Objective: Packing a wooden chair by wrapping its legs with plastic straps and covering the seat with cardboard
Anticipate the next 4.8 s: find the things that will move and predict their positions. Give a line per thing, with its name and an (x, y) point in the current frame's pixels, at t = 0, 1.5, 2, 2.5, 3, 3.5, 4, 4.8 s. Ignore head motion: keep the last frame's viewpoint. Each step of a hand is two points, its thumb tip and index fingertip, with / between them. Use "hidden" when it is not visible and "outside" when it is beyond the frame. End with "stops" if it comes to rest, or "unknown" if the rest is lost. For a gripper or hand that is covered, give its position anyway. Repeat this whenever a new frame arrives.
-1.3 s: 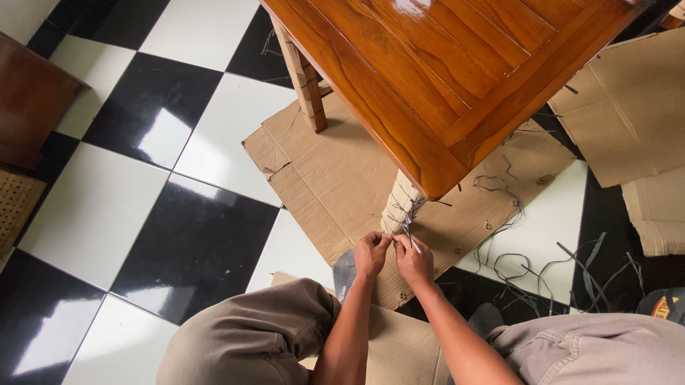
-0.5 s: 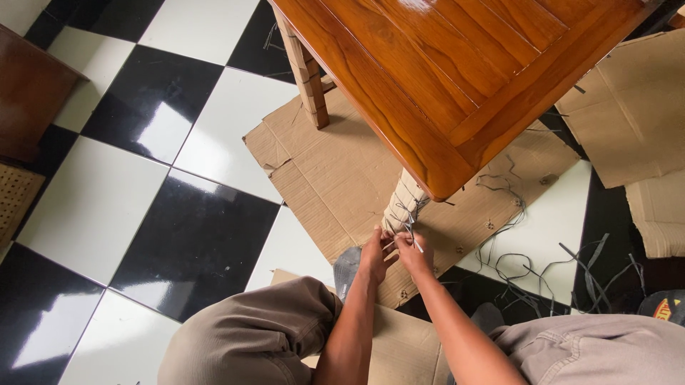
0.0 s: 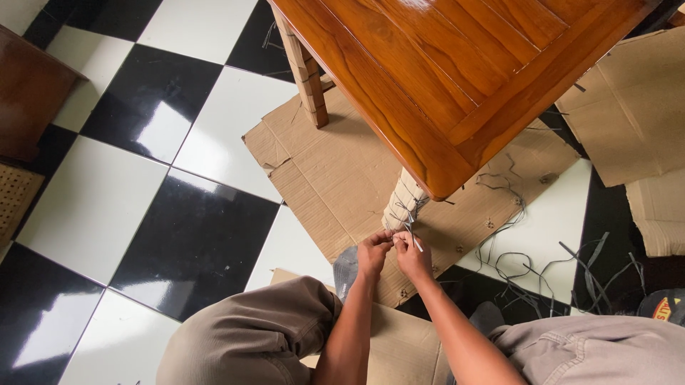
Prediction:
black plastic tie strap: (394, 234) (385, 231) (383, 233) (383, 231) (380, 235) (378, 231) (381, 230) (383, 235)
left hand: (394, 244)/(393, 234) (374, 228)/(373, 231) (371, 229)/(371, 232) (368, 230)/(366, 233) (366, 234)/(365, 238) (360, 225)/(358, 226) (374, 231)/(372, 233) (382, 244)/(382, 242)
right hand: (398, 240)/(395, 238) (394, 249)/(386, 241) (394, 247)/(386, 243) (398, 243)/(390, 242) (393, 248)/(384, 245) (393, 248)/(382, 244) (387, 244)/(381, 241) (379, 234)/(379, 236)

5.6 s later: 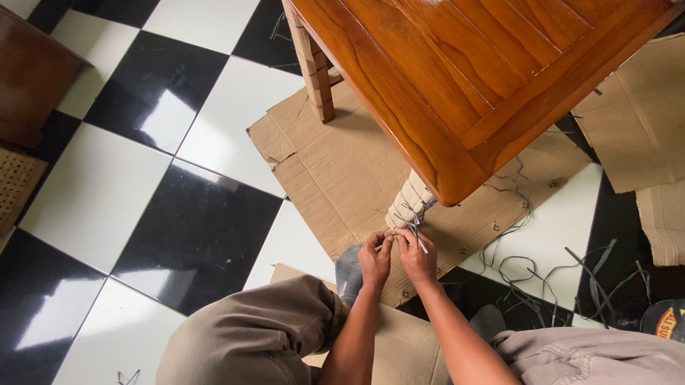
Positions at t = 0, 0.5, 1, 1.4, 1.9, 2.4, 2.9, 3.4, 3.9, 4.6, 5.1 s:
left hand: (391, 238)/(389, 237) (396, 231)/(395, 231) (393, 232)/(395, 234) (393, 233)/(395, 236) (391, 233)/(391, 233) (392, 232)/(392, 232) (386, 229)/(388, 231) (382, 222)/(386, 226) (390, 232)/(390, 233) (396, 231)/(395, 232) (397, 232)/(396, 232)
right hand: (398, 236)/(395, 231) (398, 234)/(397, 231) (402, 234)/(404, 233) (401, 238)/(397, 234) (399, 237)/(397, 234) (397, 236)/(395, 233) (398, 238)/(397, 234) (402, 240)/(401, 241) (400, 244)/(401, 245) (401, 245)/(401, 246) (401, 250)/(401, 251)

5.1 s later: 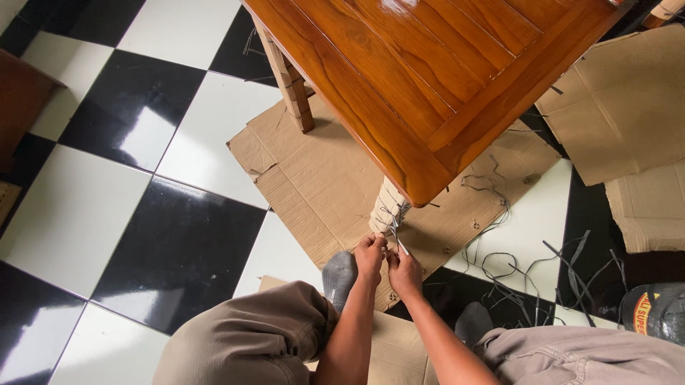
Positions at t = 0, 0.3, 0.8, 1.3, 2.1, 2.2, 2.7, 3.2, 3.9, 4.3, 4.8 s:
glossy wooden chair: (426, 72) (426, 72) (426, 72) outside outside outside outside outside outside (463, 16) (327, 50)
black plastic tie strap: (387, 241) (390, 239) (409, 215) (409, 215) (409, 215) (409, 215) (409, 215) (409, 215) (409, 215) (409, 215) hidden
large flat brown cardboard sheet with printed symbols: (351, 187) (351, 187) (351, 187) (351, 187) (351, 187) (396, 155) (386, 173) (405, 179) (409, 186) stops
left hand: (383, 237)/(382, 238) (386, 241)/(384, 239) (364, 193)/(359, 189) (337, 30)/(314, 45) (342, 16)/(341, 40) (342, 14)/(341, 37) (338, 23)/(338, 37) (353, 57)/(336, 75) (354, 80)/(330, 100) (387, 172)/(387, 178) (486, 287)/(484, 277)
right hand: (388, 255)/(388, 256) (398, 262)/(398, 262) (449, 190)/(445, 202) (494, 106)/(540, 102) (487, 103)/(534, 99) (488, 102)/(535, 97) (512, 102)/(524, 65) (535, 75)/(565, 51) (532, 88)/(552, 73) (532, 104)/(522, 124) (569, 263)/(571, 260)

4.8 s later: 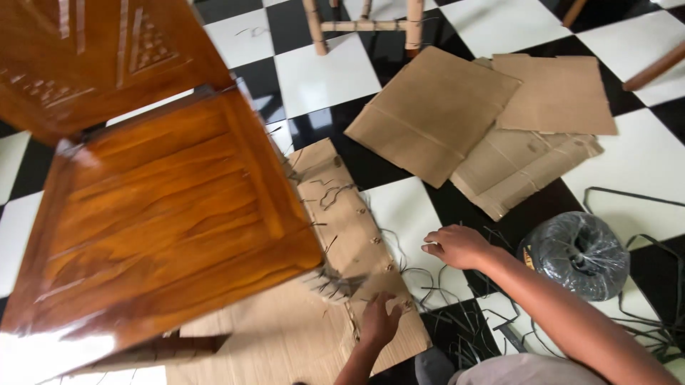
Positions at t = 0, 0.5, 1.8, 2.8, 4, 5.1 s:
pale creased cardboard sheet with folded edges: (516, 158) (516, 158) (540, 127) (503, 211) (342, 254) (180, 256)
left hand: (398, 308)/(393, 299) (424, 315)/(412, 269) (425, 300)/(413, 259) (421, 256)/(421, 248) (303, 364)/(309, 347) outside
right hand: (426, 248)/(430, 242) (469, 218)/(473, 220) (467, 191)/(464, 195) (543, 298)/(496, 285) unknown

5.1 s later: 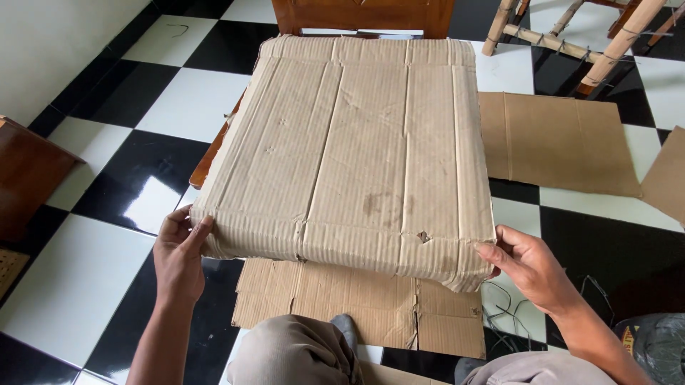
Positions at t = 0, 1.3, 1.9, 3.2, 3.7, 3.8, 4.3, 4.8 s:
pale creased cardboard sheet with folded edges: (353, 155) (350, 152) (334, 190) (364, 139) stops
left hand: (207, 220)/(194, 208) (296, 243)/(309, 242) (217, 255)/(231, 235) (265, 128)/(238, 97) (249, 128)/(231, 111) (248, 120)/(234, 113) (251, 120)/(238, 140) (253, 126)/(241, 147)
right hand: (484, 253)/(478, 257) (479, 150)/(489, 132) (503, 146)/(508, 142) (520, 204)/(510, 162) (514, 211)/(505, 171) (509, 202)/(504, 170) (480, 161)/(488, 137) (484, 144)/(489, 134)

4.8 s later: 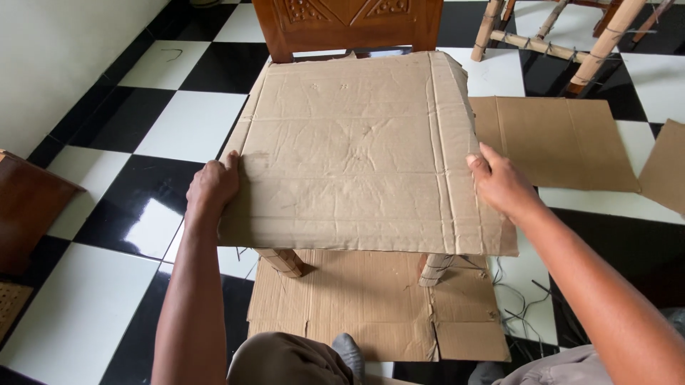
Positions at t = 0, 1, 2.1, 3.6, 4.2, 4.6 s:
pale creased cardboard sheet with folded edges: (353, 153) (340, 156) (319, 155) (353, 148) stops
left hand: (238, 155)/(227, 176) (310, 219)/(309, 197) (465, 220)/(458, 202) (576, 361)/(585, 356) (558, 349)/(564, 341) (567, 349)/(576, 341)
right hand: (476, 160)/(480, 148) (400, 250)/(398, 190) (428, 240)/(438, 214) outside outside outside

